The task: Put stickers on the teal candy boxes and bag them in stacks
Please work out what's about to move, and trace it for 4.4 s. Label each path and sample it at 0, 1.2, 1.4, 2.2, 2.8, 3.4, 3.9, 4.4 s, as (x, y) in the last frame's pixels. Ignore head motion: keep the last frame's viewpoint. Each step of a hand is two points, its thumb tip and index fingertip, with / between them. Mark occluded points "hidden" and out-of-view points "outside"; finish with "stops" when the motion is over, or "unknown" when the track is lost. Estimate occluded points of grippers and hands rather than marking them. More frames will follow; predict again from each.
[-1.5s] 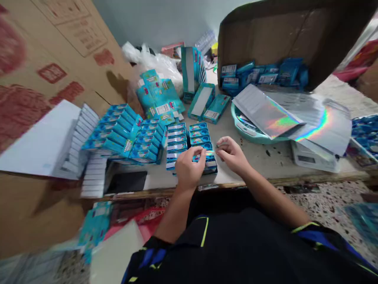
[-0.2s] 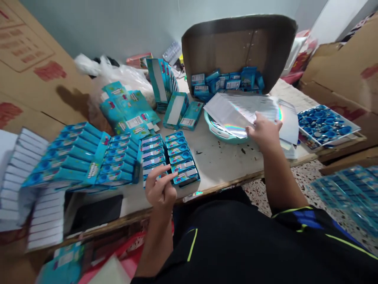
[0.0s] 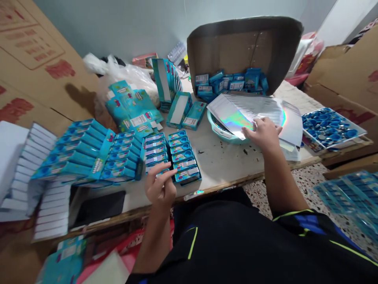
folded holographic sticker sheet: (232, 115) (188, 151) (188, 154) (184, 142) (243, 112) (246, 115) stops
small holographic sticker: hidden hidden hidden (203, 150) (184, 151) (189, 148) (186, 152) (188, 155)
left hand: (168, 173)/(178, 172) (196, 160)/(191, 157) (197, 157)/(189, 159) (193, 163)/(193, 160) (183, 149)/(169, 142) (186, 149)/(174, 140) (183, 154)/(183, 148) (182, 156)/(175, 140)
right hand: (245, 128)/(250, 126) (217, 156)/(208, 154) (204, 159)/(200, 157) (213, 145)/(204, 142) (237, 119)/(237, 109) (191, 147)/(188, 145) (191, 151)/(186, 143) (195, 154)/(187, 145)

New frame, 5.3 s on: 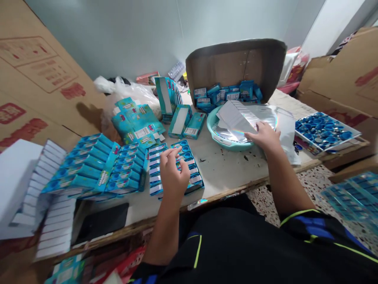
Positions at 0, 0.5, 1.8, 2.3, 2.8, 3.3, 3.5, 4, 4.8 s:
folded holographic sticker sheet: (239, 118) (240, 102) (197, 134) (248, 114) stops
small holographic sticker: hidden hidden (204, 156) (188, 151) (188, 149) (187, 152) (188, 154) (189, 157) hidden
left hand: (181, 159)/(182, 147) (187, 164)/(186, 152) (198, 170)/(201, 173) (182, 147)/(171, 148) (185, 147)/(182, 147) (181, 150)/(181, 154) (181, 153)/(179, 153) (180, 155)/(181, 156) (185, 152)/(183, 146)
right hand: (246, 133)/(253, 129) (254, 126)/(248, 120) (233, 137)/(228, 132) (224, 140)/(223, 127) (191, 148)/(189, 150) (190, 150)/(189, 148) (191, 150)/(190, 148) (191, 151)/(191, 148) (251, 116)/(258, 100)

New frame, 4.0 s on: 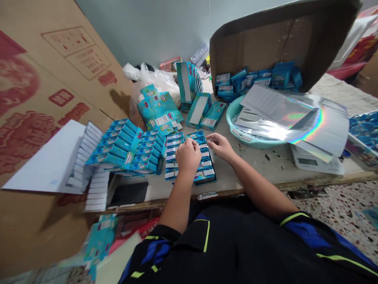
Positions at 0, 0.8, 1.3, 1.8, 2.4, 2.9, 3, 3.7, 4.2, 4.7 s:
folded holographic sticker sheet: (276, 109) (276, 109) (265, 102) (167, 165) (184, 166) (200, 144) (220, 124) (268, 115) stops
small holographic sticker: hidden hidden hidden hidden hidden (221, 152) (216, 148) (198, 131) (201, 135) (202, 140)
left hand: (195, 145)/(196, 146) (200, 142)/(198, 136) (199, 141)/(197, 136) (202, 157)/(209, 153) (208, 156)/(214, 154) (216, 162)/(219, 166) (209, 155)/(209, 157) (194, 128)/(191, 129) (199, 134)/(197, 137) (194, 139)/(194, 142)
right hand: (206, 143)/(206, 140) (281, 108)/(296, 87) (294, 111)/(294, 112) (227, 156)/(211, 155) (233, 160)/(221, 160) (248, 146)/(240, 143) (267, 128)/(262, 121) (210, 135)/(211, 123) (206, 132)/(208, 129) (210, 136)/(212, 130)

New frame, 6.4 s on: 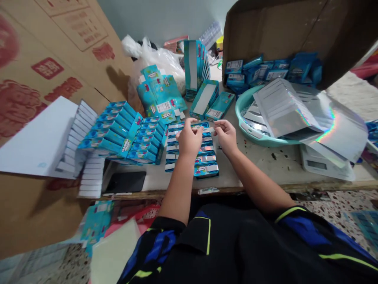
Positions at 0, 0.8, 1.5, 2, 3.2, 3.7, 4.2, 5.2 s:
folded holographic sticker sheet: (286, 110) (286, 110) (286, 110) (291, 109) (299, 88) (283, 108) stops
small holographic sticker: hidden hidden hidden hidden (212, 118) (205, 110) (202, 116) (205, 120)
left hand: (202, 128)/(198, 122) (200, 131)/(200, 126) (195, 129)/(192, 117) (202, 124)/(201, 110) (206, 116)/(201, 116) (199, 109)/(191, 105) (202, 109)/(196, 113) (203, 117)/(200, 120)
right hand: (217, 127)/(215, 125) (211, 130)/(213, 126) (293, 121)/(310, 106) (310, 120)/(304, 130) (337, 108)/(320, 114) (218, 122)/(218, 106) (204, 117)/(203, 116) (210, 117)/(211, 118)

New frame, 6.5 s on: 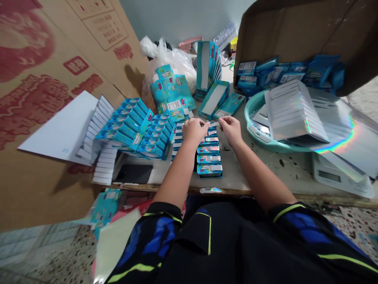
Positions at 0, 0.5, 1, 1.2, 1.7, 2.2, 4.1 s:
strip of teal candy boxes: (125, 123) (125, 123) (125, 123) (125, 123) (125, 123) (125, 123) (116, 139)
small holographic sticker: (214, 124) (212, 123) (216, 119) (214, 119) (213, 124) (210, 124) (205, 126)
left hand: (209, 123)/(206, 128) (207, 123)/(206, 125) (212, 116)/(213, 125) (209, 116)/(210, 124) (210, 121)/(208, 130) (204, 124)/(203, 121) (129, 150)/(102, 150)

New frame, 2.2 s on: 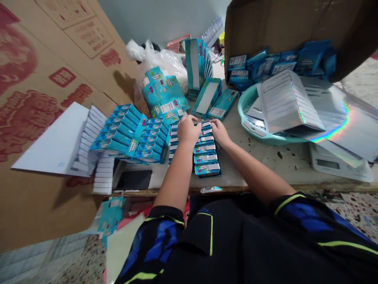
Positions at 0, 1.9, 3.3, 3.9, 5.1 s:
folded holographic sticker sheet: (288, 103) (288, 103) (288, 103) (280, 100) (267, 196)
strip of teal candy boxes: (119, 130) (110, 148) (188, 135) (193, 133) (193, 133)
left hand: (199, 124)/(198, 121) (126, 157)/(98, 160) (167, 100)/(172, 107) (184, 191)/(180, 190) (312, 234)/(357, 263)
right hand: (211, 123)/(209, 123) (215, 117)/(216, 117) (205, 165)/(205, 155) (290, 123)/(294, 115) (328, 249)/(305, 231)

